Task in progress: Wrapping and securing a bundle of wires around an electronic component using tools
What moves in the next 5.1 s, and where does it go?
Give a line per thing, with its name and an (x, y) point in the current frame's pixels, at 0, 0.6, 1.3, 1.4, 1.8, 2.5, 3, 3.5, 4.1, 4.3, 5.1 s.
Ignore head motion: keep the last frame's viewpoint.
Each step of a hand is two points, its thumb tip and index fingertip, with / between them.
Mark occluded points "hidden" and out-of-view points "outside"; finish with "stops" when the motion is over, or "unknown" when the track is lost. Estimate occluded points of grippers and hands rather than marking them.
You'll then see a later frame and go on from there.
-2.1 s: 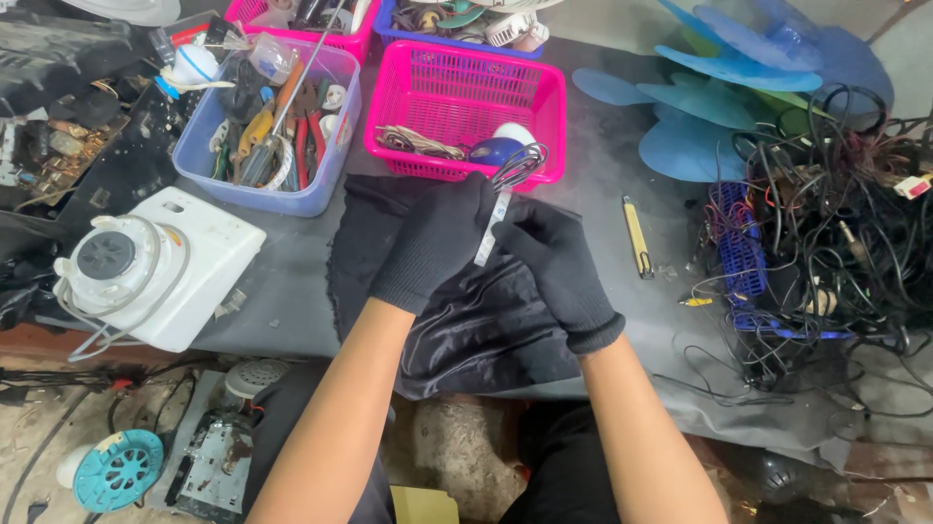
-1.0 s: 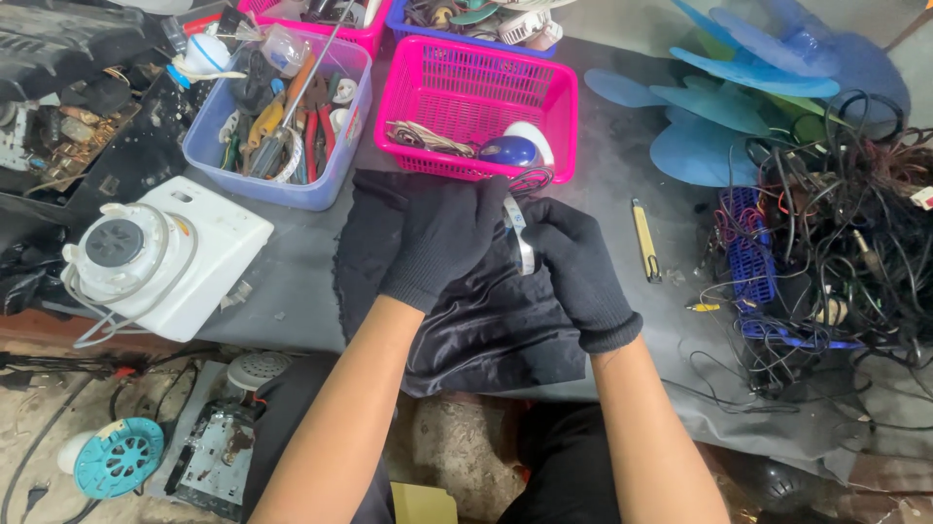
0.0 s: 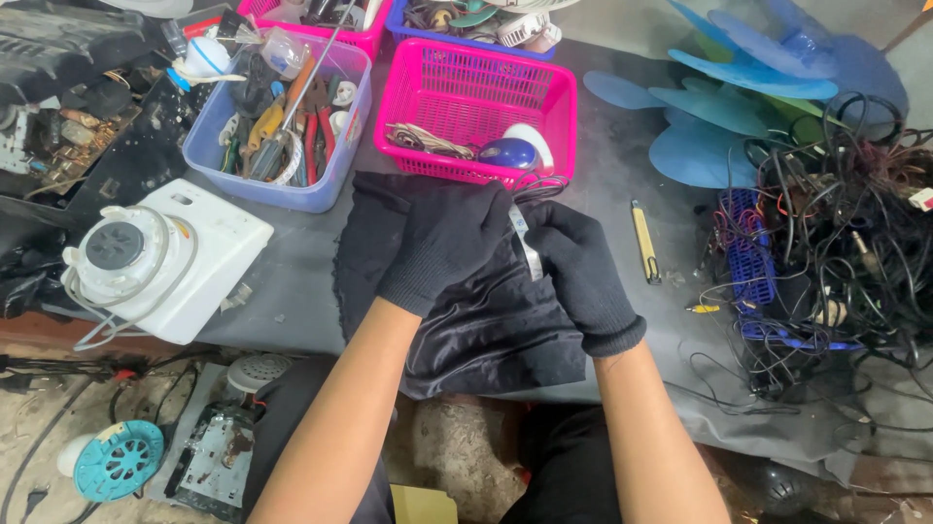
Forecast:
coiled black cable bundle: (531, 188) (532, 180) (545, 188) (550, 194) (552, 197) (541, 187) (548, 198) (548, 211) (561, 212) (560, 209) (566, 205)
thin roll of clear tape: (525, 242) (528, 240) (531, 240) (531, 241) (512, 179) (522, 164) (505, 182) (499, 183) (520, 188) (523, 181) (538, 157)
left hand: (513, 193)/(492, 214) (512, 194)/(491, 212) (526, 199)/(506, 217) (531, 204)/(509, 223) (524, 198)/(502, 225) (524, 218)/(511, 199) (522, 212)/(518, 204) (522, 216)/(518, 213) (535, 226)/(512, 232) (517, 208)/(504, 213) (536, 191)/(536, 180)
right hand: (521, 227)/(519, 227) (517, 225)/(514, 233) (527, 227)/(522, 235) (530, 223)/(526, 229) (522, 202)/(519, 209) (524, 197)/(524, 209) (519, 207)/(524, 212) (556, 203)/(539, 207) (544, 196)/(542, 213) (550, 193)/(547, 212) (558, 181)/(557, 194)

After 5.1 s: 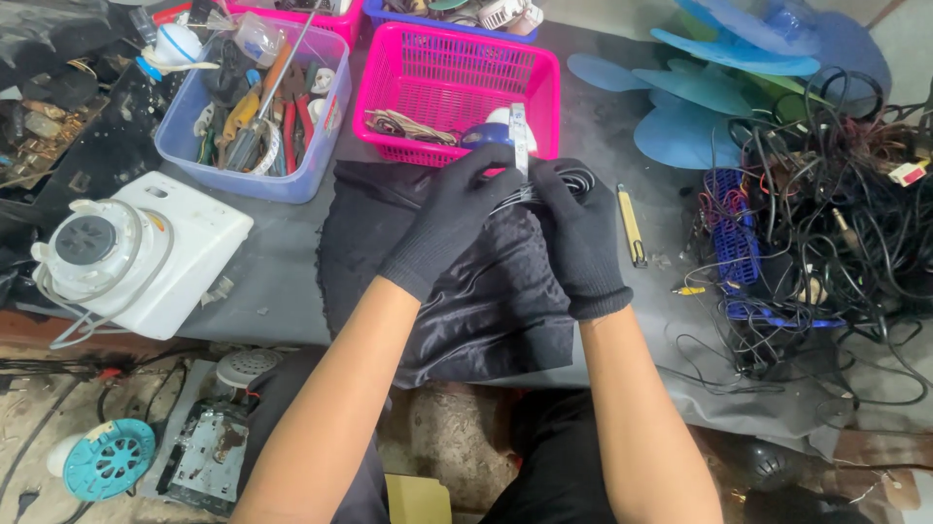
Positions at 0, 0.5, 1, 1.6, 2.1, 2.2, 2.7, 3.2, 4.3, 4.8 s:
thin roll of clear tape: (519, 140) (517, 125) (521, 118) (526, 115) (517, 116) (517, 114) (543, 127) (530, 122) (538, 129) (528, 128)
left hand: (518, 175)/(517, 164) (524, 155)/(516, 150) (526, 155)/(518, 147) (531, 163)/(522, 152) (522, 153)/(512, 144) (522, 153)/(511, 143) (540, 177)/(534, 167) (530, 171)/(522, 163) (531, 180)/(522, 173) (523, 173)/(513, 169)
right hand: (538, 164)/(538, 177) (539, 169)/(553, 158) (542, 170)/(547, 178) (542, 173)/(554, 166) (547, 185)/(557, 156) (545, 183)/(554, 164) (542, 184)/(555, 178) (542, 195)/(557, 185) (543, 183)/(550, 193) (549, 186)/(554, 174)

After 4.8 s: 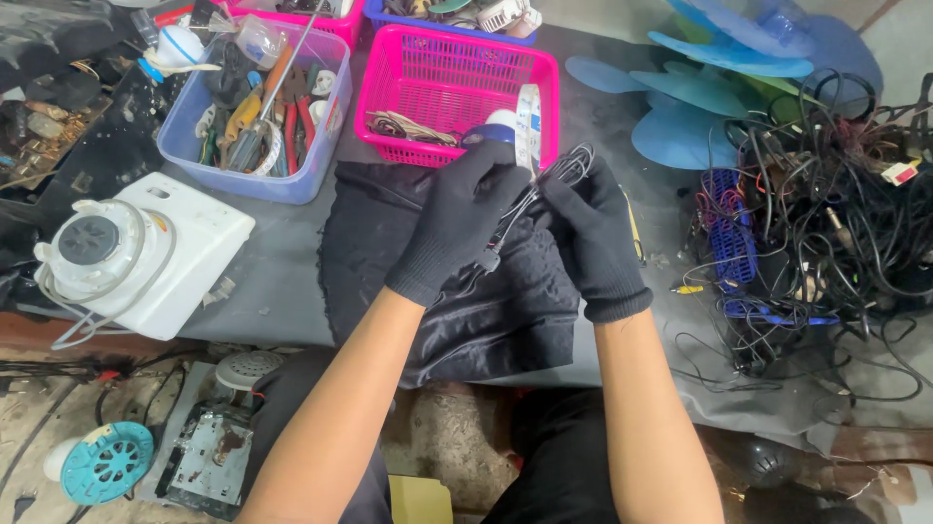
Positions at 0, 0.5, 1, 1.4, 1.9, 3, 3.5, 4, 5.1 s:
coiled black cable bundle: (536, 189) (546, 185) (546, 177) (564, 164) (543, 155) (519, 150) (507, 157) (502, 173) (509, 174)
thin roll of clear tape: (529, 128) (529, 123) (519, 120) (511, 143) (523, 210) (501, 187) (484, 211) (491, 217) (499, 218)
left hand: (524, 173)/(515, 169) (522, 163)/(512, 159) (516, 162)/(506, 153) (497, 181)/(505, 173) (503, 239)/(507, 230) (487, 175)/(510, 137) (482, 179)/(493, 155) (491, 193)/(484, 166) (492, 197)/(492, 182)
right hand: (549, 185)/(555, 174) (554, 176)/(561, 179) (550, 170)/(560, 182) (554, 158)/(565, 176) (546, 153)/(552, 150) (500, 180)/(508, 172) (492, 200)/(490, 208) (495, 201)/(492, 211) (504, 194)/(503, 206)

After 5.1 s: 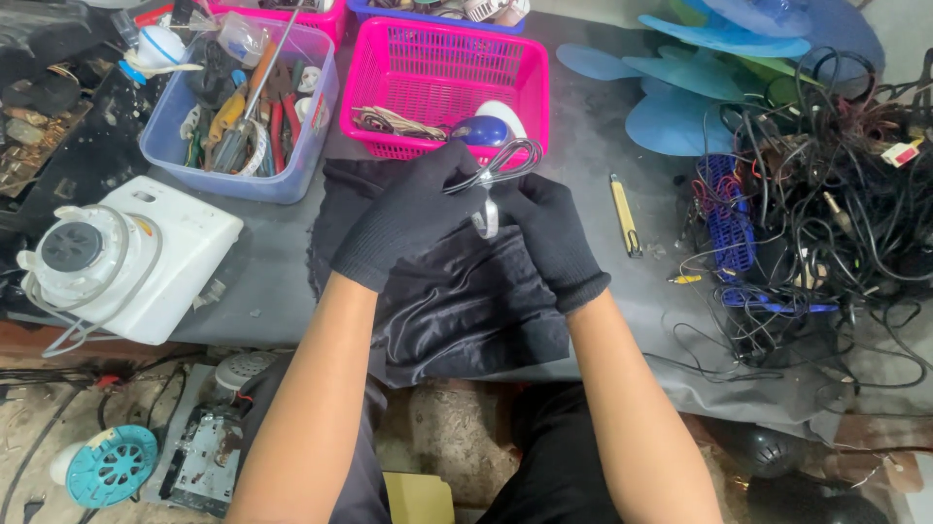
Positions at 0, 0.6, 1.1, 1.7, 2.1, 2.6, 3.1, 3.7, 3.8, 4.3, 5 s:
coiled black cable bundle: (496, 167) (482, 166) (477, 163) (472, 156) (473, 152) (468, 153) (465, 152) (455, 151) (457, 153) (461, 164) (468, 175)
thin roll of clear tape: (487, 213) (468, 208) (477, 207) (478, 197) (473, 201) (473, 198) (465, 205) (464, 205) (465, 206) (466, 208) (474, 213)
yellow utility knife: (625, 236) (625, 236) (598, 201) (542, 188) (510, 205) (478, 185) (455, 212) (443, 216) (448, 215) (439, 219) (480, 216)
left hand: (479, 191)/(478, 175) (467, 184)/(464, 169) (474, 188)/(470, 161) (453, 187)/(466, 147) (451, 181)/(458, 156) (452, 178)/(454, 150) (452, 175)/(453, 162) (457, 183)/(445, 190) (456, 186)/(446, 191) (462, 189)/(454, 175) (461, 192)/(446, 195)
right hand: (492, 187)/(491, 200) (599, 201)/(609, 184) (601, 220)/(621, 210) (569, 175)/(570, 174) (544, 181)/(536, 185) (520, 179)/(515, 200) (445, 197)/(459, 195) (441, 199)/(454, 197) (440, 201)/(452, 200) (457, 204)/(467, 211) (513, 198)/(513, 176)

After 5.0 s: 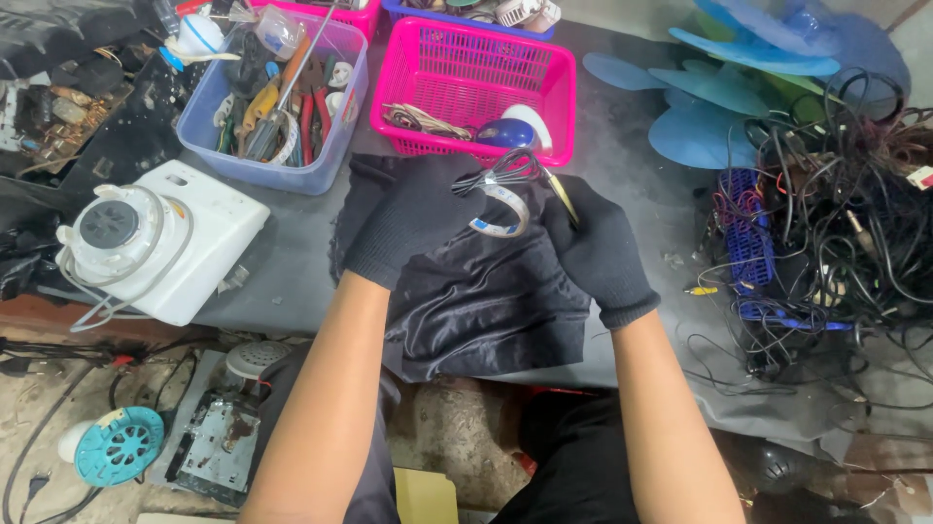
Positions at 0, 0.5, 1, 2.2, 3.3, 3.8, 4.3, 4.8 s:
coiled black cable bundle: (496, 173) (498, 161) (502, 148) (495, 161) (498, 162) (502, 164) (511, 163) (525, 164)
thin roll of clear tape: (500, 211) (502, 207) (505, 195) (491, 198) (496, 205) (503, 205) (519, 207) (529, 205)
yellow utility knife: (563, 199) (556, 203) (555, 195) (551, 187) (523, 196) (523, 189) (610, 194) (618, 202)
left hand: (488, 190)/(474, 192) (475, 191)/(484, 183) (487, 174)/(490, 160) (499, 189)/(492, 143) (500, 207)/(496, 157) (510, 207)/(507, 155) (509, 195)/(512, 163) (529, 189)/(523, 154)
right hand: (541, 198)/(541, 176) (500, 209)/(509, 209) (506, 203)/(518, 215) (548, 200)/(550, 176) (525, 216)/(530, 187) (534, 209)/(531, 176) (600, 208)/(612, 196) (587, 187)/(592, 185)

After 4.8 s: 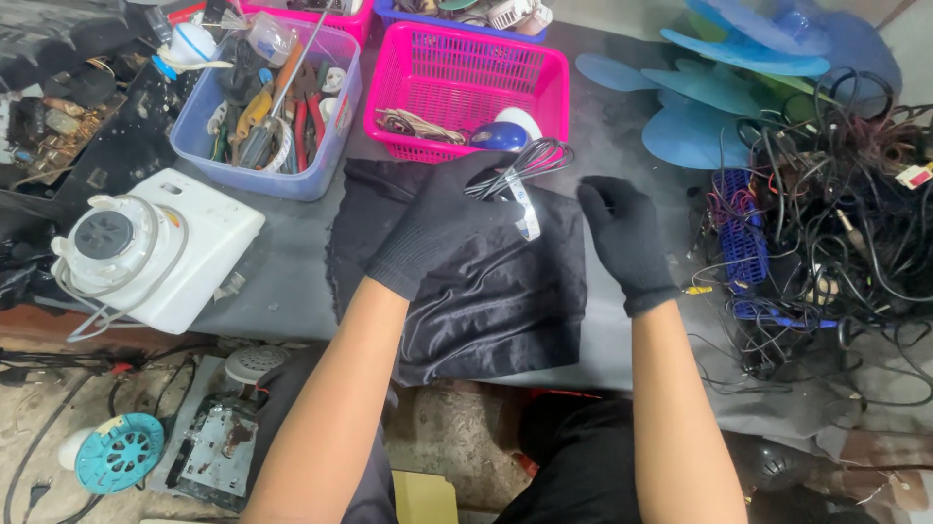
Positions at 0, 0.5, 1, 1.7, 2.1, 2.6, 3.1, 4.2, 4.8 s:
coiled black cable bundle: (519, 169) (518, 169) (539, 180) (540, 174) (541, 173) (552, 169) (551, 167) (431, 83) hidden
thin roll of clear tape: (523, 210) (543, 194) (627, 206) (632, 218) stops
left hand: (523, 193)/(517, 158) (526, 198)/(522, 166) (522, 205)/(528, 187) (517, 197)/(519, 177) (519, 204)/(521, 189) (529, 198)/(525, 181) (541, 200)/(527, 187) (421, 137)/(399, 108) (441, 150)/(398, 99)
right hand: (583, 189)/(588, 186) (536, 210)/(547, 212) (603, 221)/(617, 216) (525, 184)/(527, 195) (526, 184)/(522, 183) (545, 180)/(538, 177) (539, 162)/(525, 152) (453, 96)/(447, 78) (408, 114)/(408, 107)

